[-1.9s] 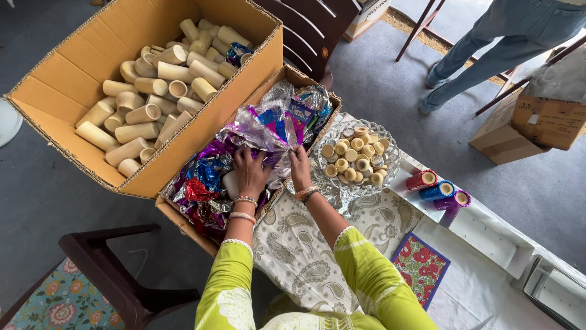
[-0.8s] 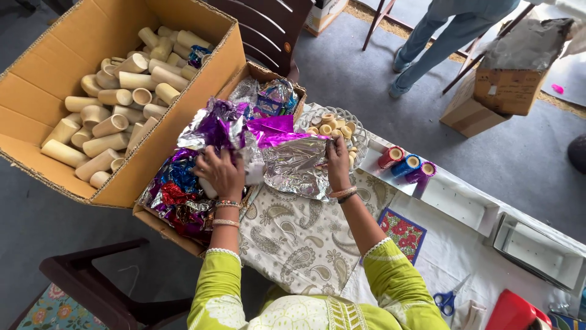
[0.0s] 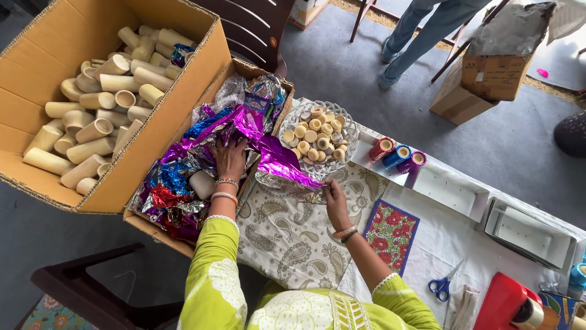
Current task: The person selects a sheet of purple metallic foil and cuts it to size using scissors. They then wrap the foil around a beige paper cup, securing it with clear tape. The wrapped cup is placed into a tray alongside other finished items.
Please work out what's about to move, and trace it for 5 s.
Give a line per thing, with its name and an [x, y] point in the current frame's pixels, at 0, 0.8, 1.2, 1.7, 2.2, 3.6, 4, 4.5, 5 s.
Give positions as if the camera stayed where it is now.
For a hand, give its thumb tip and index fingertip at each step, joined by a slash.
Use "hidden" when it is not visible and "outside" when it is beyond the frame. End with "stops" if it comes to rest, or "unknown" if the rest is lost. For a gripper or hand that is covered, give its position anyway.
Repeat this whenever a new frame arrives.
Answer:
purple foil sheet with silver back: [286, 167] [365, 208] [369, 215] [388, 196] stops
blue patterned card with purple foil piece: [257, 104] [257, 104] [257, 104] [257, 104] [257, 104] [247, 85] [267, 95] [274, 96] [236, 132]
crumpled purple foil sheet: [229, 126] [228, 121] [240, 117] [241, 128] [239, 122] [232, 130] [238, 130] [237, 128] [248, 161]
clear bubble wrap piece: [231, 92] [231, 92] [231, 92] [231, 92] [231, 92] [215, 78] [230, 75] [240, 70] [227, 107]
left hand: [243, 151]/[245, 139] [235, 155]/[241, 135] [245, 124]/[213, 106] [261, 157]/[256, 138] [254, 155]/[245, 149] [252, 160]/[244, 146] [253, 162]/[244, 154] [253, 159]/[246, 147] [248, 167]/[240, 164]
right hand: [323, 187]/[322, 184] [396, 239]/[397, 233] [400, 243]/[403, 235] [402, 215]/[406, 210] [277, 143]/[271, 133] [255, 81]/[257, 75] [277, 74]/[274, 73] [295, 79]/[294, 79] [258, 111]/[265, 100]

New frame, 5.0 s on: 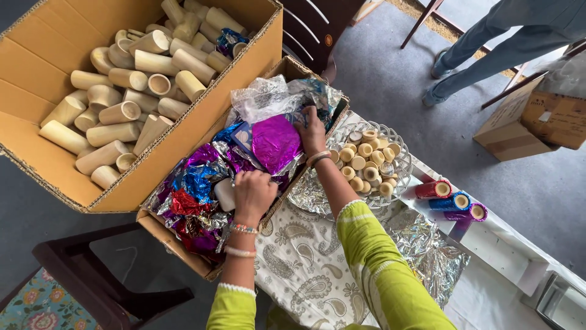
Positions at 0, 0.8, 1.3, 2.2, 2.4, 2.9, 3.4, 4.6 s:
purple foil sheet with silver back: [430, 252] [430, 252] [430, 252] [435, 277] [434, 285] [417, 315] [406, 293] [390, 261]
blue patterned card with purple foil piece: [268, 142] [285, 133] [289, 141] [281, 150] stops
left hand: [275, 183]/[266, 178] [277, 125]/[260, 113] [274, 133]/[261, 127] [380, 271]/[390, 268] [375, 291]/[380, 287] [403, 287]/[402, 252] [388, 247]/[387, 243] [394, 290]/[401, 274]
right hand: [295, 122]/[305, 111] [295, 135]/[319, 105] [371, 213]/[378, 200] [450, 328]/[446, 320] [451, 324]/[452, 311] [429, 307]/[434, 293] [434, 297]/[428, 294] [396, 278]/[400, 274]

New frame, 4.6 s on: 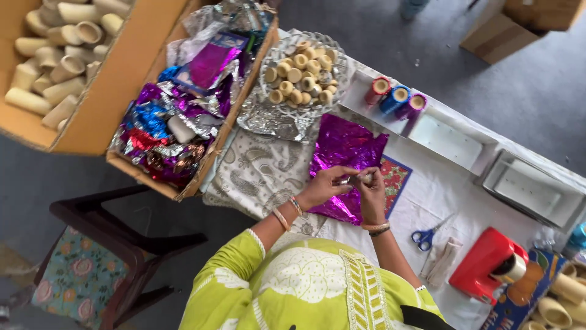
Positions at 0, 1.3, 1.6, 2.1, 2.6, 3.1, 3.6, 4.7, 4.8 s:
purple foil sheet with silver back: [344, 160] [345, 177] [353, 181] [362, 192] [361, 195] [363, 193] [372, 192] [362, 198] [366, 200]
small purple foil scrap: [357, 179] [198, 192] hidden hidden hidden hidden hidden hidden hidden
left hand: [349, 186]/[355, 171] [186, 189]/[187, 183] [187, 179]/[184, 181] [185, 189]/[185, 185] [181, 175]/[173, 183] [193, 172]/[189, 179] [347, 183]/[336, 175] [326, 207]/[320, 196] [327, 206]/[321, 192]
right hand: [355, 178]/[359, 174] [378, 185]/[384, 176] [390, 186]/[391, 184] [396, 201]/[396, 199] [394, 206]/[394, 204] [396, 205]/[395, 203] [413, 205]/[412, 205] [387, 243]/[396, 239] [388, 245]/[397, 241]

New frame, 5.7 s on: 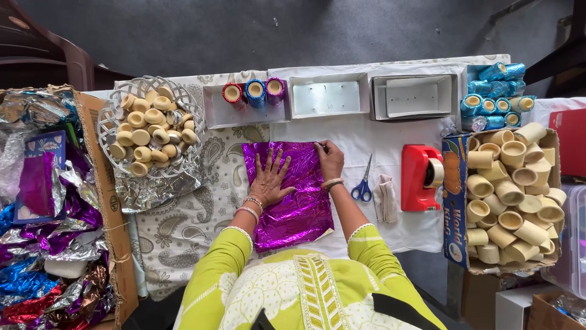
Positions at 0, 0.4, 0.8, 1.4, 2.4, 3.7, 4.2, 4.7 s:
left hand: [295, 188]/[289, 155] [295, 188]/[288, 155] [276, 169]/[265, 142] [295, 192]/[283, 168] [283, 236]/[293, 218] [293, 202]/[283, 170] [272, 155]/[258, 131] [253, 189]/[236, 177]
right hand: [316, 143]/[320, 144] [325, 144]/[325, 140] [291, 173]/[303, 146] [288, 199]/[294, 176] [295, 209]/[298, 186] [311, 147]/[323, 127] [311, 203]/[327, 179] [322, 186]/[329, 174]

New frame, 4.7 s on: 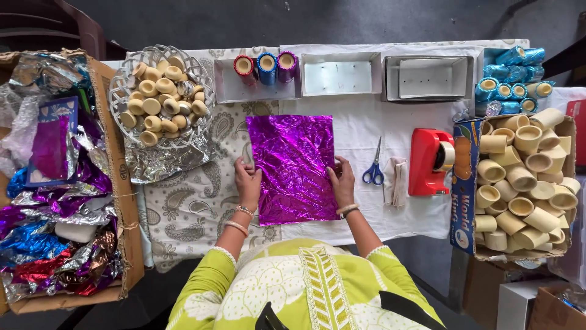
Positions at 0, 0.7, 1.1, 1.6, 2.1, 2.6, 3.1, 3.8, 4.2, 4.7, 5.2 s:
purple foil sheet with silver back: [293, 170] [296, 166] [295, 147] [295, 145] [301, 155] [300, 150] [302, 150] [300, 151] stops
left hand: [260, 170]/[243, 156] [260, 173]/[263, 165] [253, 148]/[253, 131] [251, 150]/[249, 148] [267, 136]/[256, 126] [273, 171]/[269, 145] [269, 166]/[254, 146] [266, 172]/[257, 151] [265, 172]/[258, 157] [306, 156]/[292, 130] [294, 154]/[277, 128]
right hand: [329, 168]/[336, 156] [335, 170]/[331, 161] [335, 146]/[335, 134] [347, 152]/[346, 146] [340, 126]/[338, 126] [338, 124]/[339, 120] [335, 129]/[343, 119] [339, 132]/[339, 125] [289, 153]/[297, 127] [297, 154]/[298, 128] [300, 155]/[323, 122]

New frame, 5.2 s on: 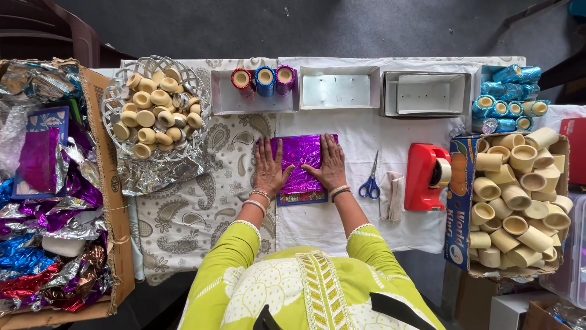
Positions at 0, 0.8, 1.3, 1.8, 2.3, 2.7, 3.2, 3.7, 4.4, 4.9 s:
purple foil sheet with silver back: [299, 164] [304, 163] [299, 165] [301, 166] [303, 162] [299, 158] [286, 174] [289, 176] [292, 176] [298, 177]
blue-handled scissors: [371, 179] [371, 179] [371, 179] [371, 179] [380, 180] [369, 179] [366, 201] [356, 199] [352, 204] [351, 201]
left hand: [294, 164]/[278, 138] [302, 164]/[292, 140] [293, 177]/[273, 151] [304, 148]/[295, 132] [301, 142]/[301, 137] [295, 145]/[302, 142] [288, 161]/[293, 157] [295, 170]/[299, 164] [300, 171]/[306, 166] [307, 172]/[311, 166]
right hand: [300, 166]/[324, 133] [319, 156]/[330, 136] [312, 172]/[333, 149] [321, 173]/[342, 151] [369, 192]/[377, 178] [363, 192]/[363, 171] [375, 208]/[357, 195] [369, 204]/[350, 192] [362, 214]/[347, 204] [357, 210]/[346, 201]

